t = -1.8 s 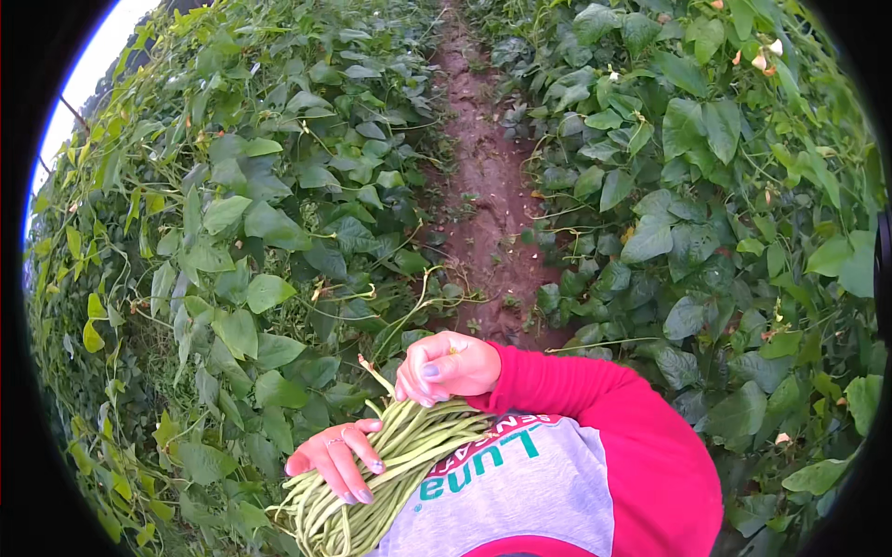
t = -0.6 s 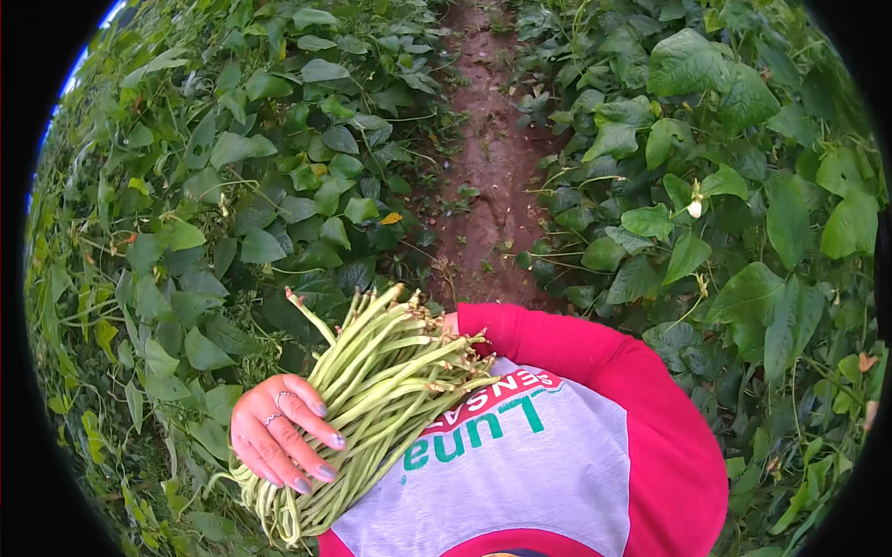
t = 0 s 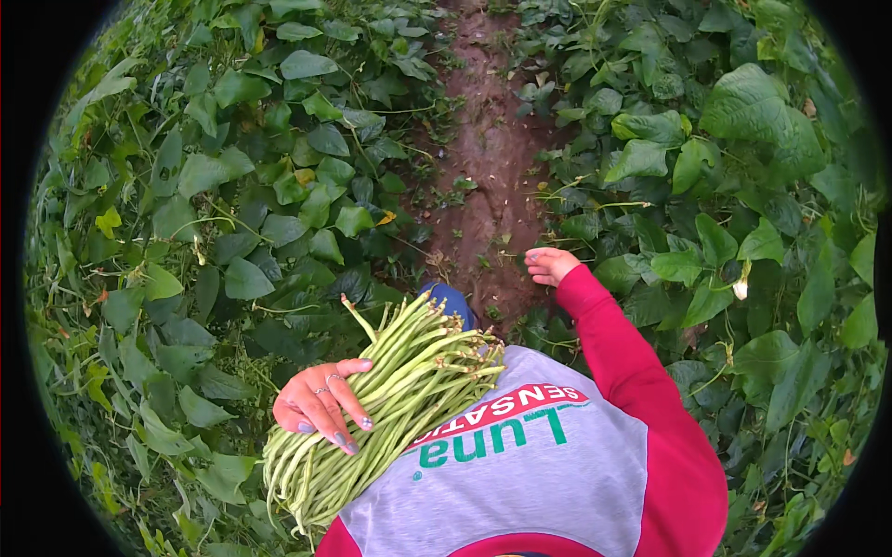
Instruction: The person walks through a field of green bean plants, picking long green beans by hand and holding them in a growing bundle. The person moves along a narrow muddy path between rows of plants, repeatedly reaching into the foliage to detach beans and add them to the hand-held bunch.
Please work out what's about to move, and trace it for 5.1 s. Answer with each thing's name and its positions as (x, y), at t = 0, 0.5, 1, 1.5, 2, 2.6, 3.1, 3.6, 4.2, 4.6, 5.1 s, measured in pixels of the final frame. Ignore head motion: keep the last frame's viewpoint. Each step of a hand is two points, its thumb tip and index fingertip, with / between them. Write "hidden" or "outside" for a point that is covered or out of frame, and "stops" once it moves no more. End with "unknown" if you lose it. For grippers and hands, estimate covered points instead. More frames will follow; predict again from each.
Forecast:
bundle of long green beans: (379, 411) (382, 299) (381, 206) (376, 148) (367, 141) (352, 129) (370, 127) (371, 130) (354, 127) (364, 94) (406, 28)
long wavy green bean: hidden (559, 263) (559, 263) (583, 234) (561, 211) (582, 208) (569, 211) (546, 183) outside (346, 112) hidden
left hand: (309, 425)/(341, 442) (320, 315)/(336, 291) (338, 195)/(362, 206) (340, 139)/(363, 152) (306, 135)/(332, 144) (289, 140)/(318, 144) (299, 126)/(325, 131) (297, 129)/(324, 134) (269, 99)/(323, 56) (302, 91)/(338, 99) (349, 22)/(389, 32)
right hand: (534, 256)/(527, 252) (582, 242)/(582, 238) (579, 225)/(572, 230) (589, 205)/(586, 201) (595, 190)/(585, 194) (597, 175)/(593, 175) (593, 175)/(590, 179) (576, 135)/(566, 134) outside (414, 28)/(395, 37) (461, 78)/(460, 84)

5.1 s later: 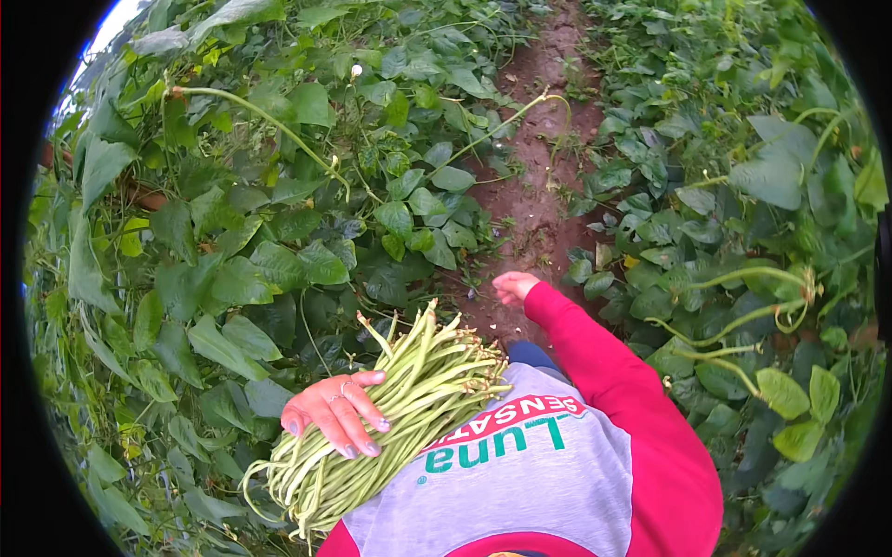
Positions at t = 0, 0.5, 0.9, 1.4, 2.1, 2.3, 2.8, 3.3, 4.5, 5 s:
bundle of long green beans: (381, 422) (438, 324) (496, 195) (496, 97) (483, 37) (481, 36) (499, 5) outside outside outside
left hand: (299, 427)/(352, 458) (364, 341)/(380, 291) (443, 178)/(490, 222) (459, 78)/(480, 104) (448, 26)/(473, 40) (442, 22)/(467, 39) outside/(490, 1) outside outside outside
right hand: (495, 283)/(492, 286) (514, 223)/(503, 235) (537, 180)/(510, 199) (556, 162)/(542, 168) (600, 167)/(594, 173) (592, 161)/(587, 166) (567, 129)/(567, 133) (594, 130)/(594, 133) (575, 69)/(574, 74) (562, 28)/(559, 32)

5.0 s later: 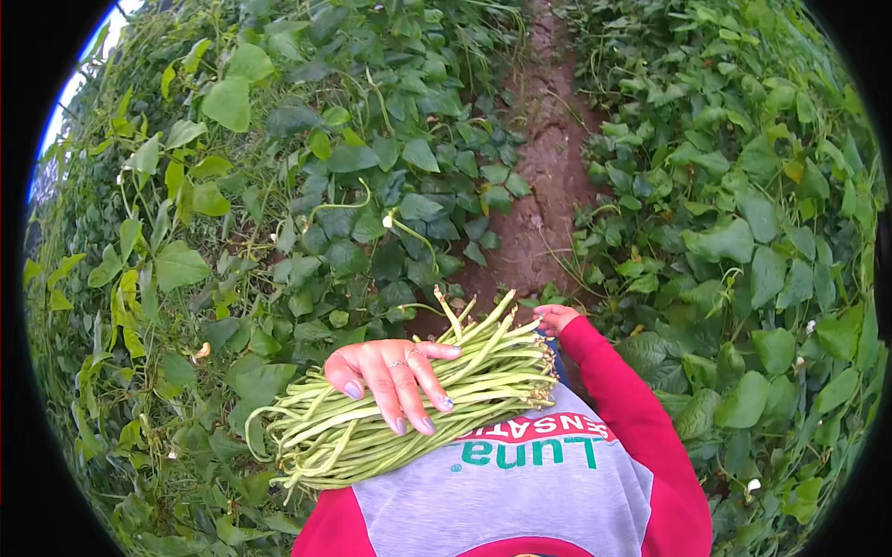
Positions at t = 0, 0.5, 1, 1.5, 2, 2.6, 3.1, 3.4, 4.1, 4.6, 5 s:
bundle of long green beans: (411, 404) (398, 332) (447, 205) (465, 163) (445, 179) (429, 208) (452, 143) (463, 93) (495, 54) (511, 35) (524, 23)
long green bean: (382, 109) (382, 109) (376, 121) (398, 91) (380, 102) (377, 105) (439, 104) (518, 1) (502, 34) hidden hidden
left hand: (358, 394)/(400, 433) (331, 356)/(375, 343) (368, 257)/(399, 219) (388, 190)/(416, 154) (353, 196)/(382, 164) (328, 232)/(358, 192) (363, 141)/(420, 142) (378, 86)/(431, 70) (449, 30)/(482, 56) (467, 12)/(494, 27) (487, 2)/(504, 16)
right hand: (536, 313)/(532, 308) (414, 130)/(409, 118) (360, 98)/(346, 96) (380, 66)/(388, 68) (371, 76)/(378, 81) (371, 80)/(368, 88) (440, 77)/(436, 79) outside (520, 30)/(512, 33) (589, 75)/(585, 77) (598, 77)/(594, 80)

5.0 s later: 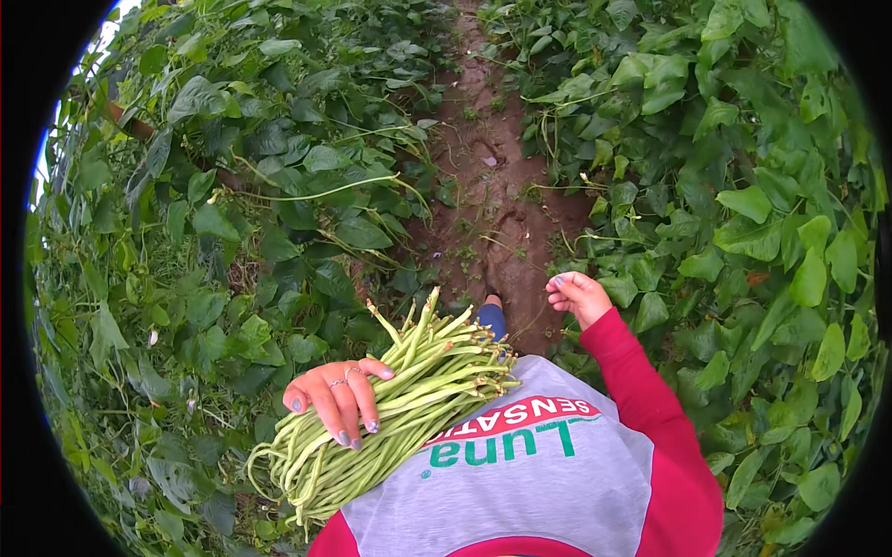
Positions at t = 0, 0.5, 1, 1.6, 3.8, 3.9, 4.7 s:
bundle of long green beans: (386, 415) (381, 257) (368, 161) (364, 152) (396, 87) stops
long curved green bean: (546, 139) (546, 139) (546, 139) (546, 139) (545, 138) (546, 137) (545, 106)
left hand: (302, 401)/(343, 442) (322, 242)/(349, 280) (316, 155)/(337, 178) (293, 148)/(318, 162) (330, 73)/(357, 79) (331, 72)/(357, 78) (332, 68)/(360, 72)
right hand: (559, 279)/(551, 280) (593, 119)/(593, 120) (573, 110)/(571, 112) (575, 97)/(573, 103) (562, 94)/(561, 91) (563, 93)/(561, 91) (556, 56)/(550, 61)

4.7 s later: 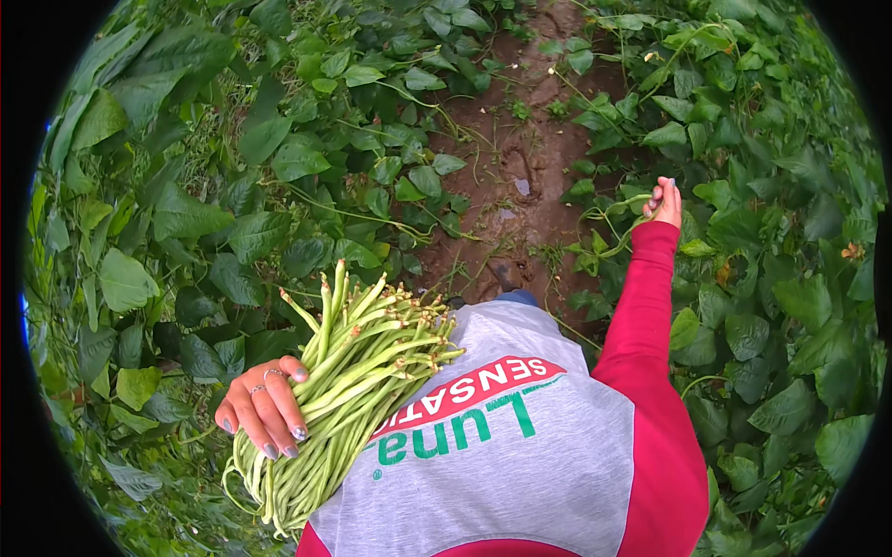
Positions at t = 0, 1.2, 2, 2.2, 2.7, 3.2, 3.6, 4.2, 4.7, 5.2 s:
bundle of long green beans: (339, 397) (340, 380) (292, 437) (285, 443) (342, 423) (364, 411) (387, 376) (376, 326) (380, 305) (363, 325)
long curved green bean: (613, 223) (597, 174) (364, 375) (346, 397) hidden hidden hidden hidden hidden hidden
slender green bean: hidden hidden hidden hidden hidden (460, 286) (435, 318) (478, 247) hidden hidden
left hand: (229, 419)/(275, 455) (237, 395)/(278, 434) (273, 319)/(296, 382) (268, 390)/(324, 451) (275, 449)/(323, 475) (300, 425)/(341, 455) (327, 382)/(358, 412) (301, 327)/(338, 370) (272, 322)/(321, 371) (263, 354)/(320, 396)
right hand: (673, 181)/(660, 179) (650, 102)/(636, 115) (609, 290)/(571, 350) (514, 192)/(483, 244) (460, 200)/(455, 202) (478, 216)/(472, 213) (457, 253)/(460, 244) (505, 226)/(504, 225) (490, 215)/(492, 213) (495, 212)/(496, 212)

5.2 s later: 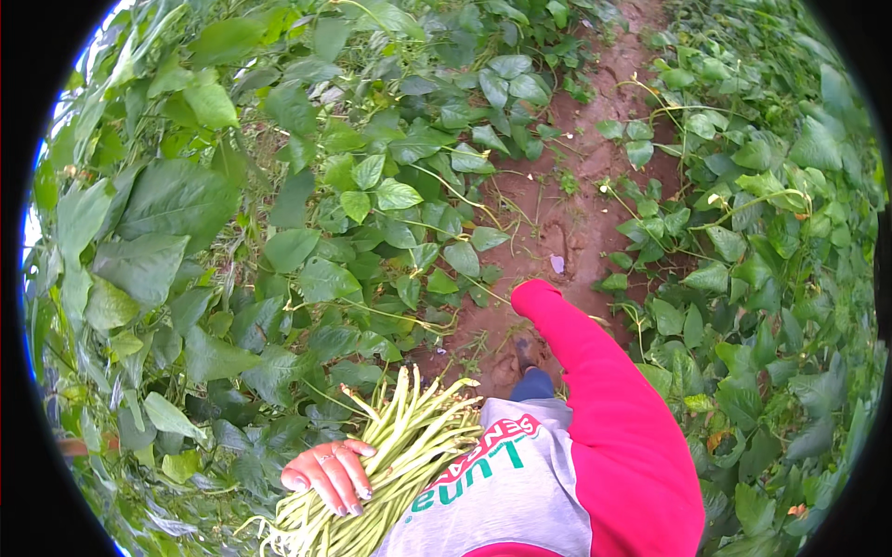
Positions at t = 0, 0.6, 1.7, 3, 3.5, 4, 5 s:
bundle of long green beans: (379, 466) (393, 463) (541, 415) (489, 252) (498, 254) (504, 241) (519, 191)
thin green bean: hidden hidden hidden (522, 226) (508, 220) (497, 179) (509, 172)
left hand: (302, 480)/(342, 510) (306, 486)/(307, 470) (452, 383)/(540, 312) (474, 244)/(493, 259) (467, 247)/(488, 254) (470, 231)/(492, 238) (476, 175)/(506, 186)
right hand: (524, 304)/(525, 303) (512, 312)/(515, 312) (505, 311)/(506, 309) (528, 214)/(525, 206) (501, 192)/(499, 192) (497, 158)/(495, 165) (503, 151)/(500, 153)

